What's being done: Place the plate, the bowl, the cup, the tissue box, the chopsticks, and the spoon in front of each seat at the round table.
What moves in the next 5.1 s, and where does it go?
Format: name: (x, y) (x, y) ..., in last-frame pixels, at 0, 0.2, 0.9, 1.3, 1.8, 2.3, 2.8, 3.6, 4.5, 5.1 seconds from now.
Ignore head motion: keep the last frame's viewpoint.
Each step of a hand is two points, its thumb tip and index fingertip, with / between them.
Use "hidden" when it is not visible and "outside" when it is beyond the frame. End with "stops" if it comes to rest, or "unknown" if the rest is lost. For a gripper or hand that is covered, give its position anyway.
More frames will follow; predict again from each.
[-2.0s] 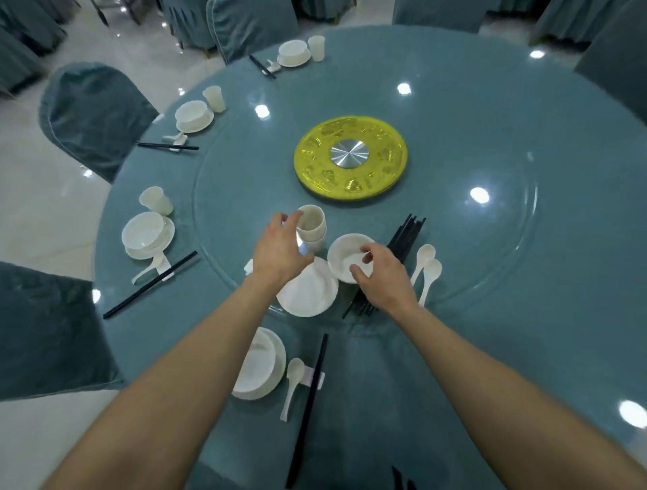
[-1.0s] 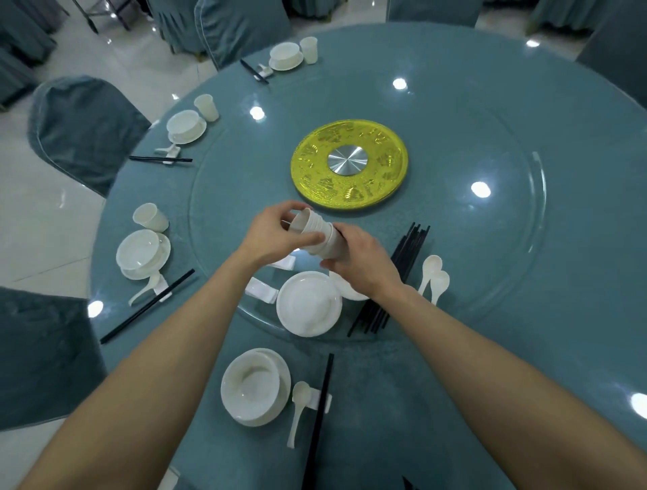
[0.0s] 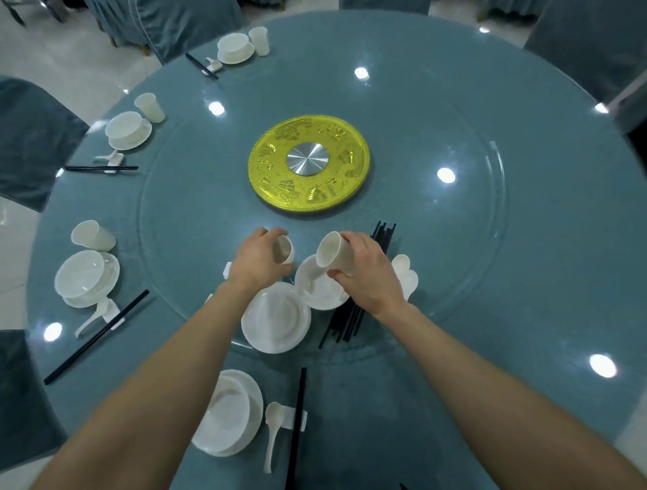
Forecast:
white cup: (335, 253) (332, 254) (250, 318) (165, 348) (189, 361) (192, 365) (188, 369) stops
left hand: (296, 267)/(286, 234) (295, 270)/(286, 232) (254, 326)/(243, 307) (183, 358)/(163, 333) (203, 374)/(189, 341) (206, 383)/(190, 341) (200, 381)/(181, 335) outside/(294, 446) outside outside
right hand: (330, 273)/(341, 237) (327, 274)/(339, 237) (250, 342)/(255, 296) (242, 351)/(242, 318) (239, 341)/(240, 308) (243, 343)/(243, 311) (261, 369)/(269, 320) outside/(478, 461) outside outside

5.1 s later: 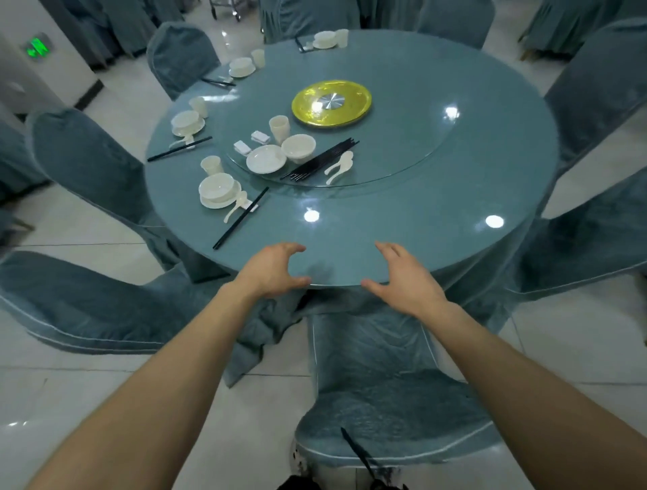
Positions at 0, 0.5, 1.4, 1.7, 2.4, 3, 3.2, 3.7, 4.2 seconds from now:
left hand: (311, 280)/(302, 246) (348, 298)/(334, 259) (436, 234)/(408, 219) (420, 222)/(394, 210) (358, 210)/(331, 204) (361, 213)/(326, 196) stops
right hand: (364, 279)/(382, 242) (395, 292)/(410, 246) (493, 223)/(484, 189) (477, 212)/(466, 180) (382, 190)/(374, 170) (350, 185)/(361, 160) (351, 187)/(361, 162) (365, 184)/(370, 156) (386, 175)/(385, 148)

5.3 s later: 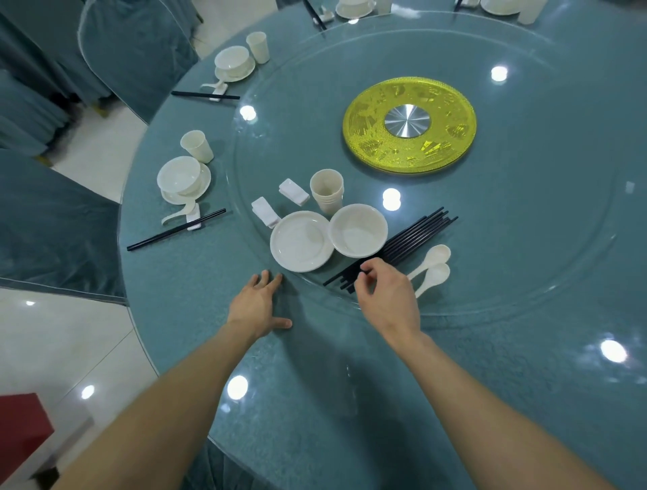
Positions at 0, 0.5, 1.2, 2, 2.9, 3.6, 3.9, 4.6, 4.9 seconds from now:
small white plate: (301, 240) (301, 240) (301, 240) (351, 261) (253, 324) (241, 327) (247, 325) stops
small white bowl: (358, 230) (358, 230) (358, 230) (358, 230) (358, 230) (358, 230) (358, 230) (459, 228) (447, 221)
left hand: (293, 323)/(278, 269) (268, 286)/(274, 247) (296, 259)/(290, 259) (313, 267)/(315, 265) (235, 319)/(230, 314) (223, 320)/(218, 305) (264, 282)/(262, 268) (381, 241)/(365, 236) (379, 246)/(372, 238)
right hand: (363, 274)/(362, 271) (345, 284)/(349, 290) (362, 275)/(371, 280) (366, 282)/(372, 284) (299, 322)/(303, 305) (283, 328)/(294, 307) (332, 299)/(338, 280) (429, 245)/(440, 248) (422, 247)/(434, 246)

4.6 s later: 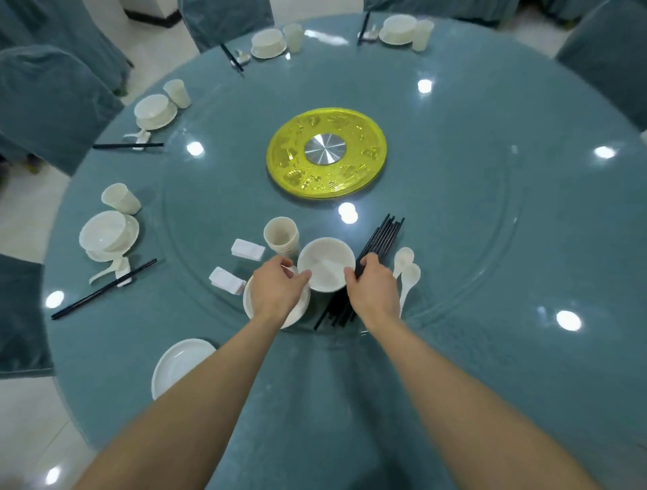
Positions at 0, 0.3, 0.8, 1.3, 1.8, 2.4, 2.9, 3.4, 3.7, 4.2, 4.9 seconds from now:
small white bowl: (327, 265) (327, 264) (328, 266) (324, 268) (325, 267) (320, 259) (198, 335) (174, 377) stops
left hand: (308, 269)/(293, 266) (308, 274)/(301, 267) (308, 270)/(303, 260) (305, 271)/(292, 258) (306, 279)/(300, 265) (297, 266)/(293, 253) (178, 340)/(176, 331) (157, 384)/(152, 379) (159, 384)/(154, 380) (157, 375)/(146, 370) (180, 325)/(184, 341)
right hand: (351, 265)/(363, 267) (348, 268)/(359, 265) (353, 262)/(361, 262) (353, 265)/(356, 259) (353, 265)/(354, 262) (350, 255)/(355, 254) (236, 325)/(239, 317) (211, 363)/(214, 355) (217, 364)/(216, 359) (217, 337)/(231, 331) (229, 281)/(241, 272)

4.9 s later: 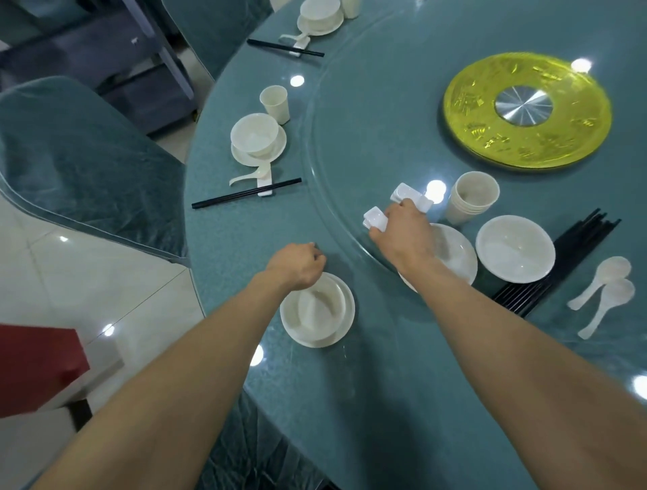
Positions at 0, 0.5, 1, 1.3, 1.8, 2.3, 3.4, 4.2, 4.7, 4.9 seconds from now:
white rectangular chopstick rest: (377, 219) (368, 289) (371, 338) (376, 342) stops
pair of black chopsticks: hidden hidden hidden hidden hidden hidden (550, 280) (500, 282) (386, 315) (362, 322)
left hand: (317, 256)/(312, 272) (319, 255)/(306, 270) (326, 262)/(303, 275) (324, 256)/(305, 272) (370, 264)/(365, 254) (406, 271)/(399, 258) (425, 282)/(418, 272) (462, 308)/(463, 306) (381, 356)/(379, 355) (358, 358)/(354, 362)
right hand: (379, 226)/(391, 221) (369, 298)/(380, 291) (373, 347)/(382, 340) (381, 345)/(401, 332) (497, 314)/(503, 314) (524, 311)/(527, 329) (523, 312)/(524, 333) (479, 349)/(494, 370) (368, 388)/(385, 399) (390, 384)/(404, 365)

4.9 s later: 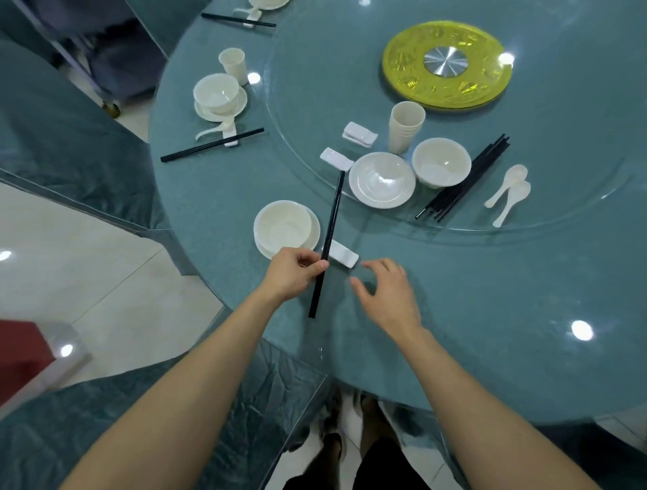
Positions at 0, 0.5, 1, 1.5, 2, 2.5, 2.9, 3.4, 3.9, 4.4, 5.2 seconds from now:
stack of white cups: (405, 126) (405, 126) (405, 126) (405, 126) (405, 126) (405, 126) (405, 126) (407, 125) (421, 104) (422, 74) (410, 117)
pair of black chopsticks: (328, 245) (332, 273) (337, 273) (339, 273) (337, 276) (333, 282) stops
left hand: (325, 264)/(322, 268) (329, 284)/(325, 288) (336, 284)/(329, 279) (337, 286)/(332, 281) (334, 289)/(328, 286) (339, 258)/(332, 252) (379, 170)/(368, 161) (414, 141)/(414, 105) (433, 105)/(425, 83) (433, 78)/(426, 52) (421, 121)/(410, 93)
right hand: (353, 279)/(364, 267) (360, 300)/(400, 261) (359, 300)/(400, 259) (358, 300)/(401, 259) (358, 300)/(401, 259) (361, 298)/(398, 265) (410, 213)/(440, 195) (433, 159)/(455, 144) (410, 136)/(447, 97) (448, 142)/(466, 118) (449, 146)/(471, 120)

